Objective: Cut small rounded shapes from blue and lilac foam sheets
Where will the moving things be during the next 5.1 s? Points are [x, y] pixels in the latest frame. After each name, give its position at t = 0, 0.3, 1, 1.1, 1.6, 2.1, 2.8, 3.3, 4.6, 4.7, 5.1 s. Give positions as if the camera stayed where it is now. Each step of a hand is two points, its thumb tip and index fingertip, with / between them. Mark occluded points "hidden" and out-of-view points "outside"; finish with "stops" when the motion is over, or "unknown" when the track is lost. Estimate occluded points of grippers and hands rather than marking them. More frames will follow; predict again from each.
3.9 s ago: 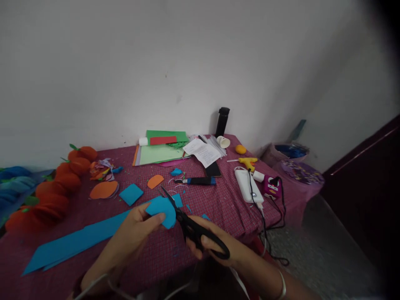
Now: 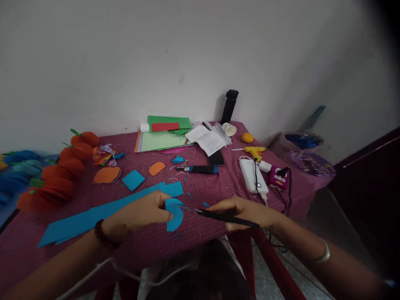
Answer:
black-handled scissors: [216, 216] [217, 215] [221, 215] [221, 214] [222, 214] [221, 204] [207, 201] [200, 198] [212, 186] [209, 186] [208, 188]
small rounded blue foam piece: [173, 213] [174, 214] [177, 224] [178, 225] [179, 226] [180, 229] [157, 195] [161, 170] [157, 168] stops
left hand: [174, 220]/[171, 226] [178, 222]/[173, 228] [178, 230]/[173, 234] [179, 230]/[174, 235] [181, 235]/[174, 239] [179, 227]/[175, 232] [158, 199]/[154, 206] [154, 190]/[156, 191] [155, 195]/[155, 199] stops
right hand: [224, 232]/[203, 213] [226, 230]/[205, 213] [232, 228]/[209, 215] [233, 228]/[210, 216] [232, 225]/[211, 217] [227, 215]/[208, 203] [213, 201]/[205, 195] [162, 172]/[165, 173] [216, 193]/[211, 190] [211, 193]/[207, 191] [186, 207]/[187, 209]

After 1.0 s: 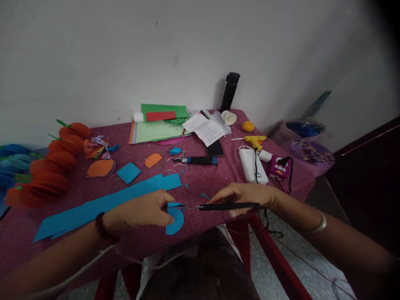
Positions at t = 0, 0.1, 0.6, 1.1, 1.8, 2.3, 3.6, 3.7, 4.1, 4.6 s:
black-handled scissors: [219, 207] [219, 206] [220, 206] [219, 196] [205, 193] [198, 190] [210, 178] [208, 178] stops
small rounded blue foam piece: [174, 217] [174, 218] [176, 219] [177, 221] [152, 188] [156, 162] [153, 159] stops
curved blue foam offcut: hidden hidden hidden [181, 200] [181, 200] [181, 200] [181, 200] [181, 200] [178, 197] [167, 172]
black and blue utility knife: [199, 160] [199, 160] [199, 160] [199, 160] [199, 160] [199, 160] [199, 160] [199, 160] [199, 160] [185, 160]
left hand: [174, 223]/[170, 227] [175, 224]/[170, 228] [177, 228]/[171, 233] [176, 219]/[172, 225] [154, 192]/[149, 200] [149, 183]/[152, 184] [151, 187]/[151, 191] [151, 187]/[151, 192] [150, 189]/[151, 193] [147, 188]/[150, 194]
right hand: [230, 220]/[207, 207] [231, 220]/[208, 208] [231, 217]/[209, 208] [225, 207]/[206, 195] [211, 192]/[203, 186] [158, 164]/[160, 165] [214, 184]/[209, 181] [209, 184]/[205, 182] [184, 198]/[184, 200] [185, 164]/[182, 161]

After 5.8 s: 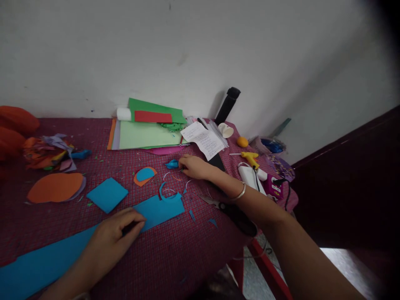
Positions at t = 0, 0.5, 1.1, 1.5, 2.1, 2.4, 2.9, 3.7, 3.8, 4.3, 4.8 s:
bunch of blue foam scraps: [173, 164] [168, 166] [168, 166] [168, 166] [168, 163] [167, 162] [215, 158] [228, 165] [228, 167] [232, 170] [233, 167]
left hand: [145, 222]/[145, 229] [145, 221]/[146, 228] [143, 222]/[144, 230] [143, 221]/[144, 230] [143, 221]/[145, 229] [143, 221]/[144, 230] [171, 183]/[174, 186] [199, 173]/[198, 169] [190, 183]/[192, 175] [191, 179]/[192, 181] [200, 170]/[203, 163]
right hand: [184, 170]/[180, 170] [175, 173]/[171, 175] [167, 189]/[166, 193] [165, 186]/[162, 189] [170, 170]/[167, 161] [171, 165]/[171, 163] [202, 162]/[203, 157] [202, 162]/[206, 165] [201, 165]/[205, 167] [207, 157]/[209, 168] [207, 159]/[212, 163]

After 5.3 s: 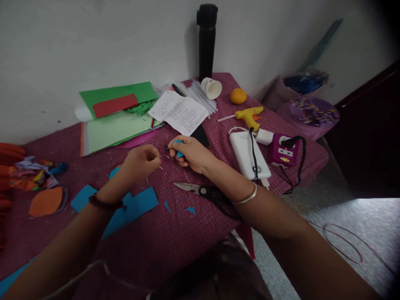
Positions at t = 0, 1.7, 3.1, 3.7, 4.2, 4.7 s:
bunch of blue foam scraps: [179, 150] [178, 162] [180, 195] [193, 172] [176, 168] [154, 163]
small triangular blue foam scrap: [191, 210] [173, 206] hidden hidden hidden hidden
left hand: [158, 160]/[159, 162] [162, 204]/[163, 209] [148, 243]/[153, 251] [155, 268]/[161, 273] [136, 232]/[135, 238] [126, 190]/[130, 194]
right hand: [172, 146]/[171, 146] [164, 149]/[170, 160] [181, 198]/[179, 193] [188, 175]/[189, 176] [186, 178]/[188, 176] [143, 167]/[147, 168]

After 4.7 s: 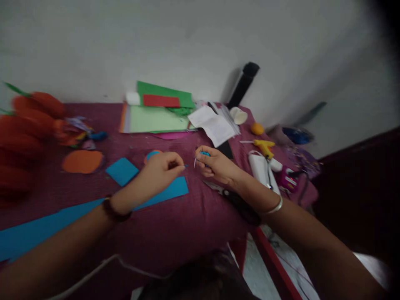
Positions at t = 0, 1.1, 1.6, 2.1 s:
bunch of blue foam scraps: [204, 154] [87, 129] stops
left hand: [182, 168]/[181, 172] [57, 120]/[59, 123] unknown
right hand: [195, 155]/[199, 156] [80, 115]/[79, 114] [184, 169]/[185, 173] [219, 192]/[208, 185]

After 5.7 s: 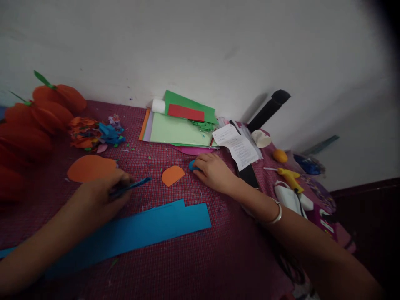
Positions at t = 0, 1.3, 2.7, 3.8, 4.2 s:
stack of blue foam squares: [130, 187] [115, 168] [185, 216] [183, 207] [171, 203]
blue foam square: hidden hidden hidden [203, 215] [200, 198]
left hand: [130, 190]/[131, 188] [132, 187]/[136, 178] [180, 196]/[181, 183] [194, 212]/[193, 209] [177, 203]/[174, 196]
right hand: [193, 171]/[193, 171] [137, 187]/[134, 167] [183, 238]/[186, 193] [197, 212]/[194, 212] [208, 190]/[207, 193]

